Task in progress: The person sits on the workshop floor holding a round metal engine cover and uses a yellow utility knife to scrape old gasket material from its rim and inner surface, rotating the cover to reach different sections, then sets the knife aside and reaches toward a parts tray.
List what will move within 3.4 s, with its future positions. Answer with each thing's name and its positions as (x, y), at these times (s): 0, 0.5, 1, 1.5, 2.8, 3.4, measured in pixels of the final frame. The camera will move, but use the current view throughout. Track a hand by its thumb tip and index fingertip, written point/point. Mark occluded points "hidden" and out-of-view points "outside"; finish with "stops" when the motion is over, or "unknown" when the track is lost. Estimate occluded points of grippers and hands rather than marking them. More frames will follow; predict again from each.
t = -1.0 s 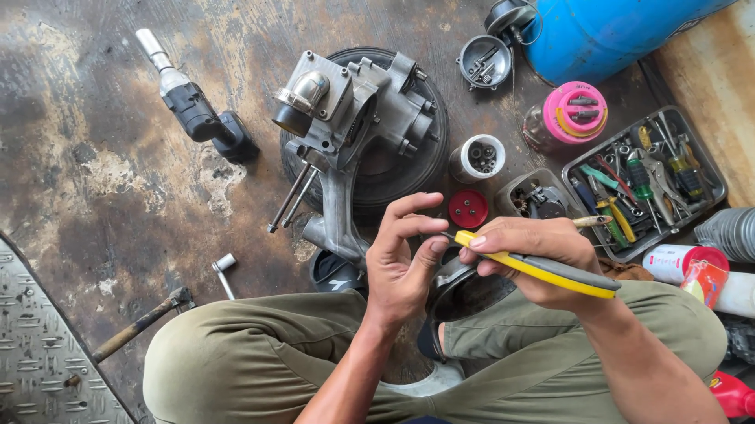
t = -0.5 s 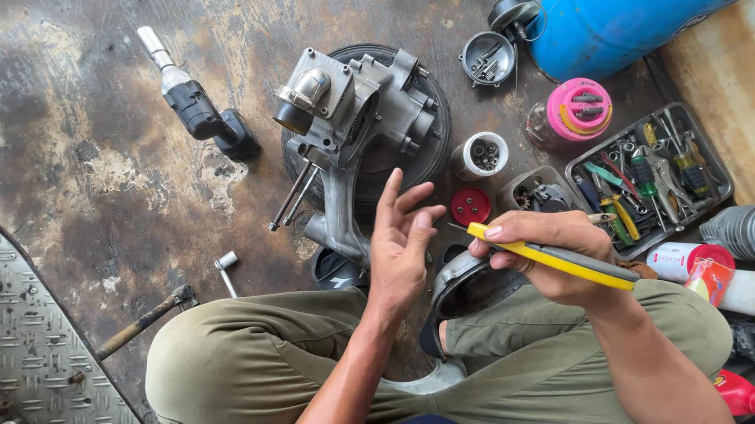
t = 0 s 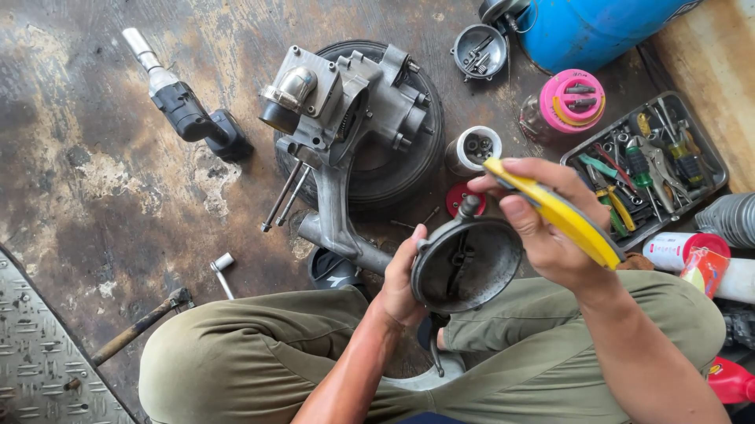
yellow utility knife: (554, 212) (602, 225) (575, 190) (578, 190) (517, 206) (650, 158)
round metal engine cover: (467, 265) (451, 249) (450, 245) (440, 236) (469, 227) (462, 236)
left hand: (417, 230)/(463, 242) (393, 219)/(459, 214) (397, 223)/(451, 213) (377, 226)/(428, 206) (482, 269)/(423, 192) (439, 237)/(413, 190)
right hand: (505, 207)/(510, 167) (562, 211)/(552, 184) (537, 190)/(530, 178) (550, 168)/(542, 147) (490, 198)/(483, 174) (598, 170)/(597, 151)

